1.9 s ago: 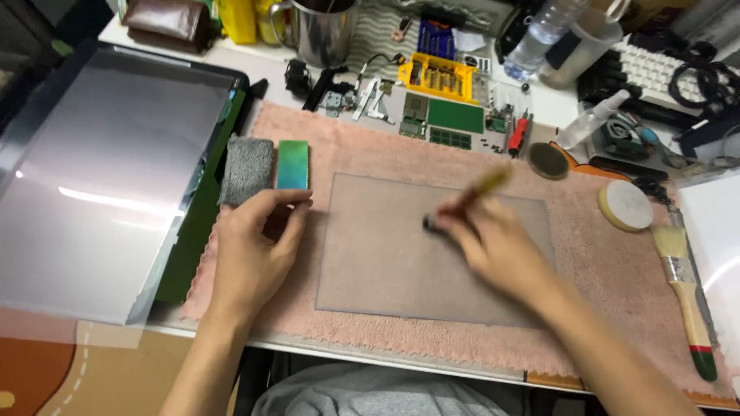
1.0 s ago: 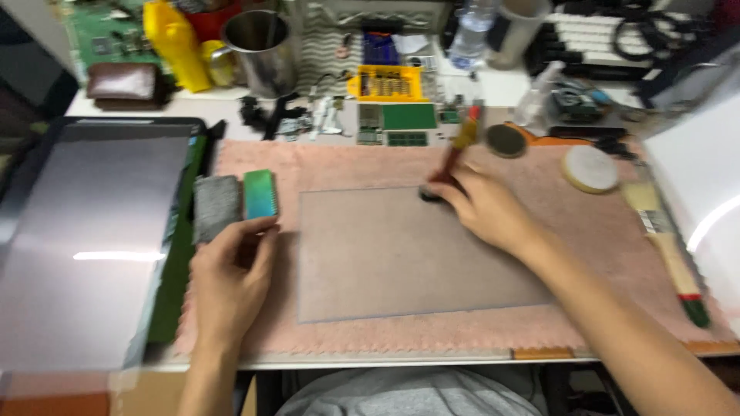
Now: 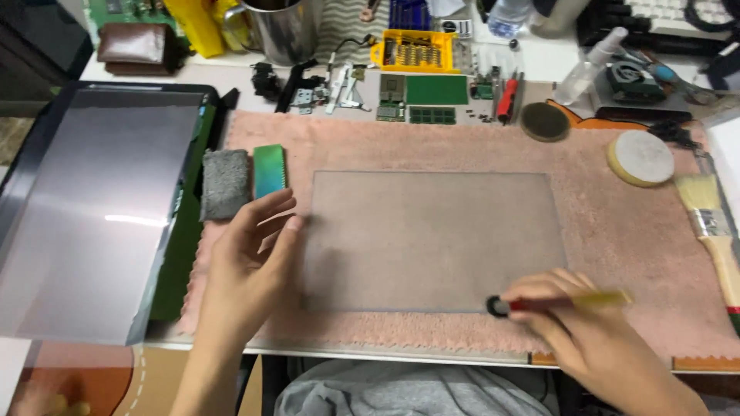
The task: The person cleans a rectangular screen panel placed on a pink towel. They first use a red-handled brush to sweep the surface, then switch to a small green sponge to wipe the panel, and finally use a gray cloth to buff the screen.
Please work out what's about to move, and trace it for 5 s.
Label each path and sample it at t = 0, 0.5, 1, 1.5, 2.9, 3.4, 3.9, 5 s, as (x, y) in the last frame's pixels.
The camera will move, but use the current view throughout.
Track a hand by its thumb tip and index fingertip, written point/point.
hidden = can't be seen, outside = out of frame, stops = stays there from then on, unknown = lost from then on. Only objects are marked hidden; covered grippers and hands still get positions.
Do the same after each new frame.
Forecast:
red and gold handled brush: (555, 303) (540, 220) (543, 127) (590, 251) hidden hidden (677, 136) (337, 128)
translucent rectangular screen panel: (436, 243) (436, 243) (436, 243) (436, 243) (438, 218) (477, 218) (495, 218) (425, 227)
left hand: (295, 224)/(291, 195) (296, 227)/(296, 200) (303, 228)/(297, 200) (301, 238)/(302, 209) (309, 214)/(315, 189) (303, 216)/(314, 190) (310, 216)/(320, 188) (261, 194)/(271, 179)
right hand: (523, 319)/(511, 306) (516, 240)/(505, 233) (512, 158)/(511, 161) (560, 270)/(548, 259) unknown

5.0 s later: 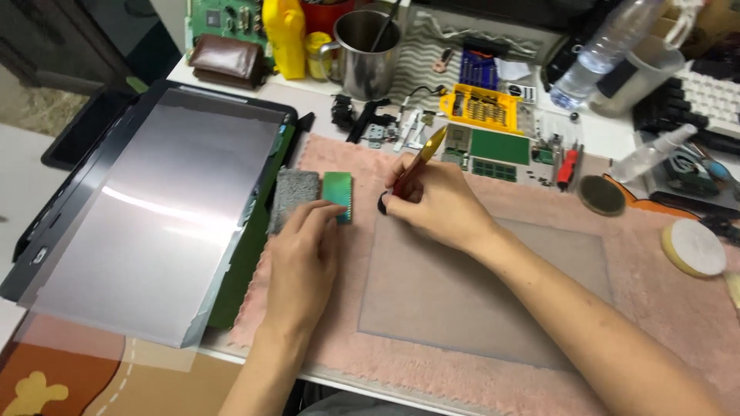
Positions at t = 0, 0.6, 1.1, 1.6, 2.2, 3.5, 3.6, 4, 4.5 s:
red and gold handled brush: (410, 171) (415, 180) (451, 193) (467, 204) (499, 208) (579, 221) (585, 236) (614, 233) (607, 235)
left hand: (329, 222)/(343, 210) (350, 230)/(359, 221) unknown
right hand: (381, 205)/(389, 190) (391, 209)/(397, 203) (422, 221)/(428, 221) (443, 224)/(447, 223) (468, 225)/(474, 224) (526, 235)/(532, 234) (530, 246)/(534, 244) (552, 249)/(555, 244) (558, 246)/(560, 244)

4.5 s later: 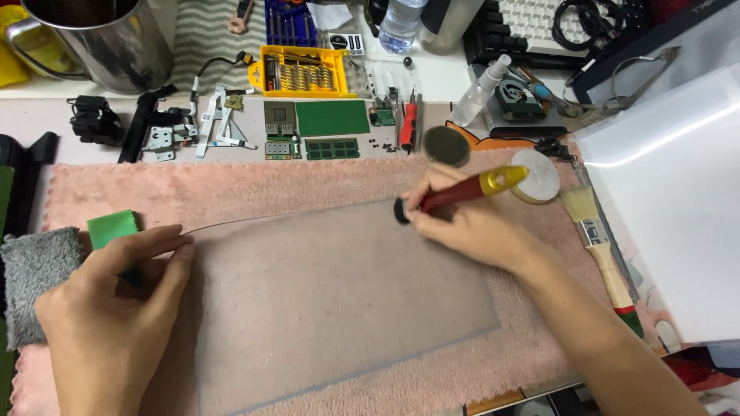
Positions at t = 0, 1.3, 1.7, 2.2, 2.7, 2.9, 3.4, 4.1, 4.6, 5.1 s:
red and gold handled brush: (456, 193) (505, 210) (495, 224) (489, 218) (444, 212) (458, 222) (393, 224) (345, 235) (329, 232) (263, 252)
translucent rectangular screen panel: (342, 298) (336, 295) (338, 295) (334, 294) (334, 292) (332, 294) (334, 292) (329, 293) stops
right hand: (415, 217)/(418, 214) (455, 237)/(461, 233) (447, 251)/(452, 248) (443, 257)/(440, 252) (394, 246)/(397, 242) (402, 263)/(407, 258) (341, 257)/(351, 254) (298, 274)/(308, 267) (277, 287)/(289, 279) (211, 296)/(228, 289)

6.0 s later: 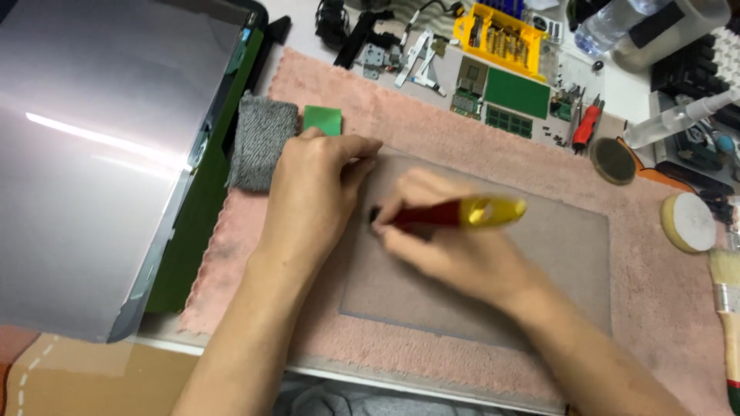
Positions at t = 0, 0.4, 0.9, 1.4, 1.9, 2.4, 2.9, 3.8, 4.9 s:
red and gold handled brush: (439, 214) (442, 244) (506, 244) (522, 273) (601, 286) (613, 301) (681, 317) (737, 326) (490, 269)
translucent rectangular screen panel: (482, 257) (485, 257) (496, 257) (503, 260) (494, 264) (488, 263) (485, 266) (496, 262) (524, 252)
left hand: (369, 160)/(382, 149) (379, 157)/(384, 143) (382, 163)/(383, 146) (385, 163)/(385, 151) (383, 166)/(382, 161) (381, 164)/(374, 167) (378, 165)/(370, 169) (371, 201)/(369, 195) (397, 189)/(399, 171)
right hand: (381, 237)/(389, 240) (392, 253)/(396, 255) (442, 261)/(446, 262) (469, 275)/(469, 276) (523, 297)/(523, 293) (541, 296)/(540, 293) (594, 319)/(585, 313) (648, 302)/(650, 306) (437, 295)/(438, 295)

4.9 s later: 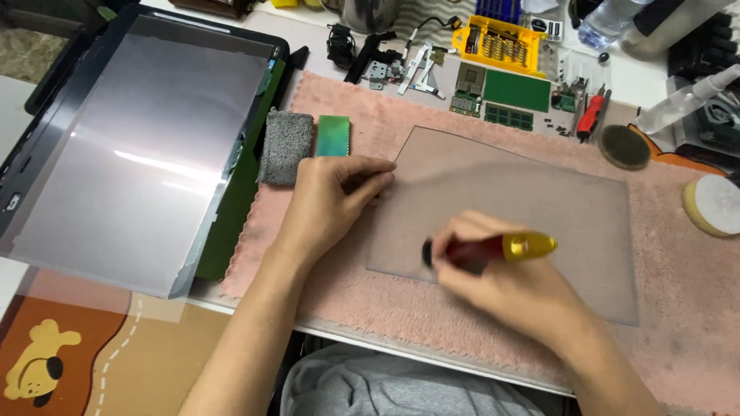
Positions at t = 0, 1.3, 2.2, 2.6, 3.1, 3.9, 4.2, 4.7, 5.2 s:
red and gold handled brush: (483, 248) (631, 282) (696, 324) outside outside (432, 264) (475, 271) outside (418, 251)
translucent rectangular screen panel: (509, 229) (518, 230) (508, 229) (497, 229) (542, 235) (519, 249) stops
left hand: (394, 180)/(395, 165) (391, 178)/(393, 173) (399, 179)/(398, 176) (388, 179)/(395, 168) (390, 188)/(396, 173) (388, 218)/(386, 168) (392, 224)/(394, 182) (389, 231)/(394, 186) (377, 293)/(396, 211)
right hand: (434, 274)/(435, 274) (540, 294)/(546, 294) (622, 324)/(628, 331) (678, 304)/(680, 306) (712, 274)/outside (394, 277)/(394, 272) (438, 281)/(436, 279) (669, 328)/(660, 326) (391, 266)/(390, 251)

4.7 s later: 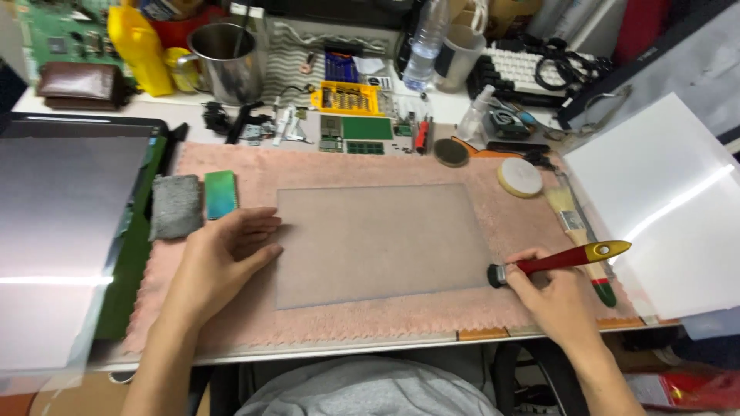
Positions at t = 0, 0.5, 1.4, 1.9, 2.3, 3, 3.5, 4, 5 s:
red and gold handled brush: (557, 261) (306, 261) (436, 232) (405, 239) (544, 235) (335, 228) (536, 216) (312, 210) (371, 196)
left hand: (280, 252)/(278, 215) (279, 307)/(282, 234) (288, 299)/(282, 227) (286, 302)/(282, 226) (287, 302)/(284, 228) (281, 307)/(280, 234) (285, 308)/(276, 225) (281, 309)/(271, 210) (285, 269)/(255, 189)
right hand: (509, 271)/(507, 272) (284, 279)/(283, 268) (395, 246)/(396, 245) (367, 256)/(364, 257) (499, 248)/(496, 247) (308, 246)/(309, 241) (488, 231)/(489, 226) (286, 229)/(287, 224) (341, 219)/(344, 213)

